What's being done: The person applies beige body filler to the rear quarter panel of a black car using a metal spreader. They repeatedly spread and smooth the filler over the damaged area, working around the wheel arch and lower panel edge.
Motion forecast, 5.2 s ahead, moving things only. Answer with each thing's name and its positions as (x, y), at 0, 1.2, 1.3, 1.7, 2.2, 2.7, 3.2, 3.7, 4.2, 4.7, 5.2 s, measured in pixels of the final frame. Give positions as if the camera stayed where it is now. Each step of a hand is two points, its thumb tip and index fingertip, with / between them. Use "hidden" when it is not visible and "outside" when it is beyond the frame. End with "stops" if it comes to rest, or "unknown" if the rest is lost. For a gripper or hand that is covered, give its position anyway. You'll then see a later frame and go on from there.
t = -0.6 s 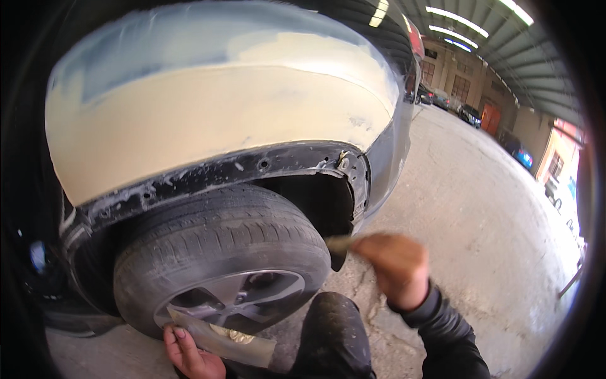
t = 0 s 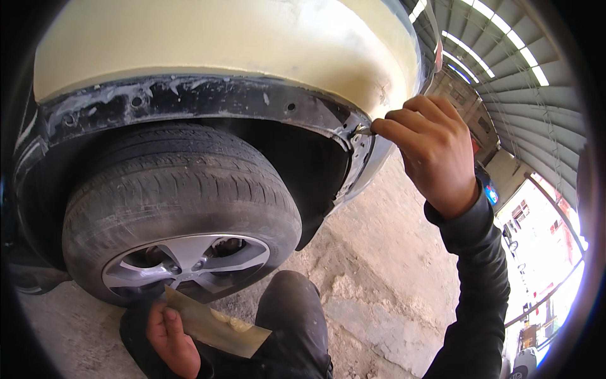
large metal spreader with beige filler: (216, 326) (208, 327) (208, 327) (211, 326) (210, 327) (212, 327) (231, 339) (249, 341) (248, 333) (266, 335) (217, 300)
small metal spreader: (367, 128) (371, 129) (372, 129) (370, 129) (387, 134) (383, 136) (309, 282) (301, 321) (324, 301) (290, 321) (294, 299)
left hand: (168, 308)/(177, 312) (159, 307)/(172, 316) (160, 308)/(172, 317) (164, 307)/(176, 315) (166, 308)/(176, 316) (172, 309)/(182, 309) (202, 310)/(214, 309) (224, 317)/(231, 315) (212, 303)/(220, 299) (236, 307)/(241, 310) (168, 291)/(179, 297)
right hand: (399, 134)/(386, 126) (405, 131)/(388, 125) (404, 133)/(388, 126) (406, 135)/(389, 127) (403, 150)/(395, 137) (397, 153)/(396, 142) (322, 267)/(309, 252) (293, 313)/(271, 286) (324, 277)/(303, 262) (293, 305)/(267, 290) (300, 284)/(295, 261)

